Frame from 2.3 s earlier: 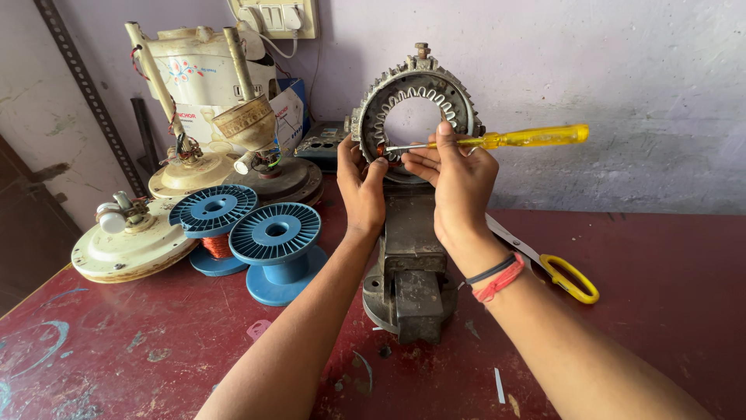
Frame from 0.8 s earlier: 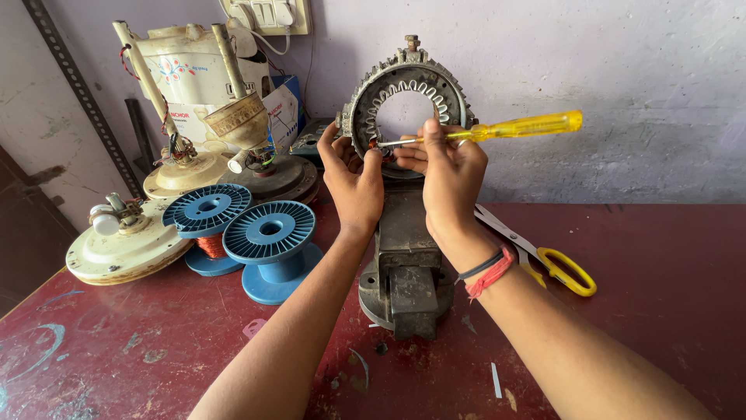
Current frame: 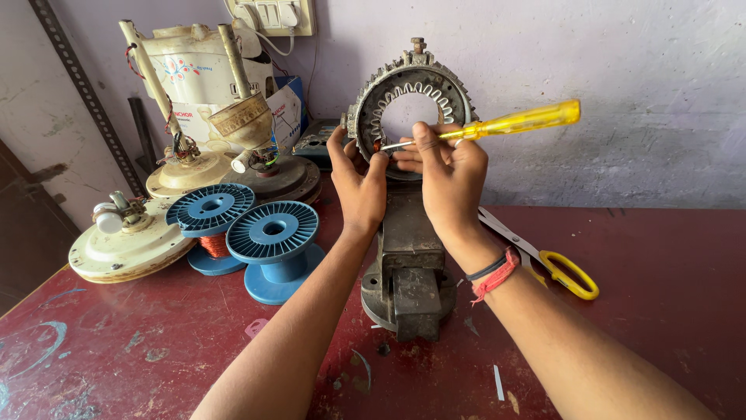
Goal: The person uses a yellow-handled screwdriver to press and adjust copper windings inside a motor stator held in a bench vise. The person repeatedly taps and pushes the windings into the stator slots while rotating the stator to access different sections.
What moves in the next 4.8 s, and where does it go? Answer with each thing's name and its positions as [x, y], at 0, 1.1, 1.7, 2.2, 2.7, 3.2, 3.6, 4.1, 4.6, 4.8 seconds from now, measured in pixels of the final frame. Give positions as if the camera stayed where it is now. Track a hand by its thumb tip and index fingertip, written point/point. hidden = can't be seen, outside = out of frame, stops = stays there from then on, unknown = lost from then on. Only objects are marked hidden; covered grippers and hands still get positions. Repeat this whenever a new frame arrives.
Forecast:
yellow-handled screwdriver: [476, 131] [413, 184] [458, 139] [443, 164] [547, 120] [584, 100] [472, 107] [449, 194] [544, 108] [502, 128]
left hand: [380, 153]/[346, 124] [373, 144]/[363, 127] [369, 146]/[371, 138] [376, 148]/[371, 136] [387, 154]/[382, 140] [385, 163]/[384, 139] [407, 164]/[388, 133] [407, 166]/[390, 138] [388, 148]/[369, 138] [416, 204]/[385, 209]
right hand: [421, 127]/[416, 131] [380, 166]/[385, 164] [404, 137]/[401, 146] [395, 157]/[393, 158] [482, 107]/[470, 116] [517, 86]/[503, 101] [429, 127]/[427, 135] [414, 169]/[413, 171] [512, 126]/[506, 127] [483, 149]/[477, 149]

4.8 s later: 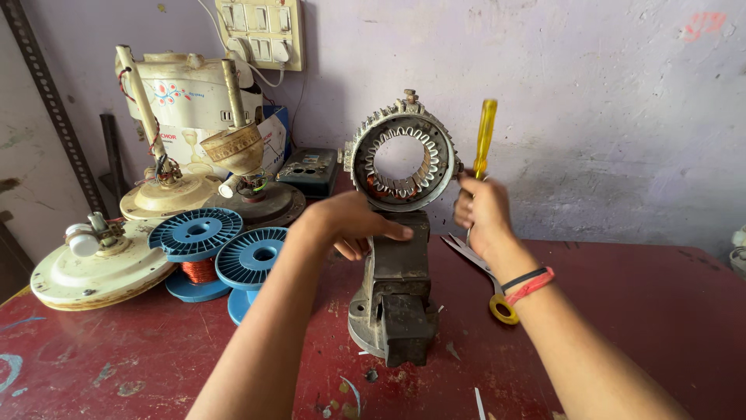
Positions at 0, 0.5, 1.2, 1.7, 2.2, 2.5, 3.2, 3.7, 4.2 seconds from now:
yellow-handled screwdriver: [480, 166] [434, 205] [470, 193] [452, 187] [456, 193] [466, 205] [506, 222] [565, 217] [500, 110]
ring-shaped metal motor stator: [401, 156] [401, 156] [406, 158] [406, 159] [412, 156] [420, 159] [437, 166] stops
dark metal bench vise: [396, 286] [400, 280] [385, 282] [386, 273] [384, 272] [382, 266] [401, 264] stops
left hand: [405, 232]/[374, 235] [422, 243]/[399, 235] [421, 262]/[366, 214] [406, 273]/[355, 204] [403, 276]/[367, 213] [393, 275]/[375, 206] [391, 282]/[393, 195] [395, 196]/[392, 175] [394, 186]/[392, 176]
right hand: [463, 183]/[458, 183] [430, 214]/[423, 214] [449, 208]/[444, 205] [448, 197]/[444, 192] [448, 202]/[449, 196] [461, 216]/[465, 206] [487, 243]/[498, 232] [532, 215]/[521, 221] [442, 121]/[453, 108]

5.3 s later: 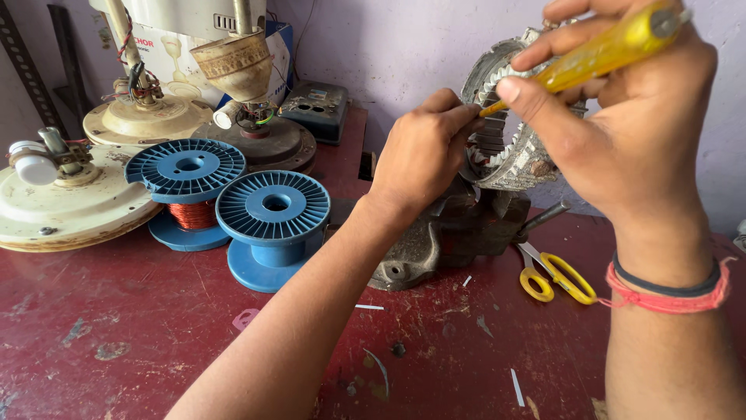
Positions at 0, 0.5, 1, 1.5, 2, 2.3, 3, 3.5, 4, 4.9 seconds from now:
yellow-handled screwdriver: [554, 79] [565, 82] [613, 61] [568, 72] [570, 69] [565, 68] outside [611, 115] [534, 151] [658, 148]
ring-shaped metal motor stator: [516, 117] [516, 117] [516, 117] [516, 117] [516, 117] [516, 117] [516, 117] [516, 117] [511, 107] [463, 108]
left hand: [473, 124]/[480, 110] [464, 142]/[465, 116] [470, 140]/[470, 117] [468, 138]/[472, 117] [469, 139]/[473, 118] [469, 139]/[474, 117] [465, 139]/[466, 112] [491, 249]/[424, 160] [498, 191]/[464, 148] [429, 192]/[436, 140]
right hand: [514, 82]/[553, 35] [535, 89]/[561, 71] [568, 69]/[599, 51] [534, 81]/[559, 74] [529, 72]/[562, 69] [533, 71]/[563, 66] outside [577, 116]/[567, 122] [509, 164]/[498, 170] [610, 124]/[589, 132]

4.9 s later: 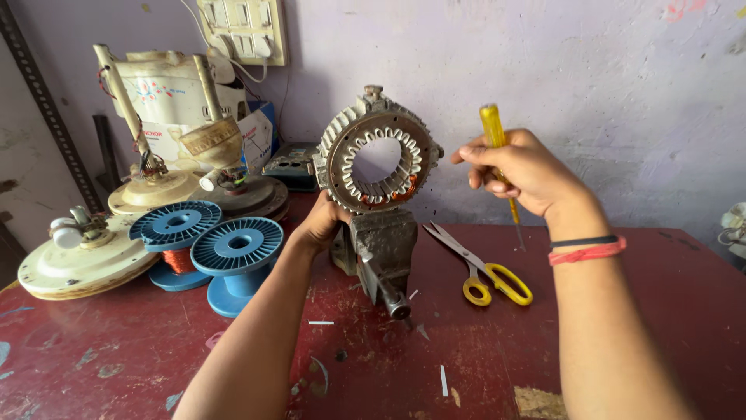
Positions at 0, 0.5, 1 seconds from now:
yellow-handled screwdriver: [501, 173] [487, 233] [491, 260]
left hand: [357, 227]/[365, 184] [352, 221]/[359, 201] [351, 218]/[362, 203]
right hand: [467, 158]/[460, 165] [472, 232]/[483, 237] [486, 209]/[490, 203]

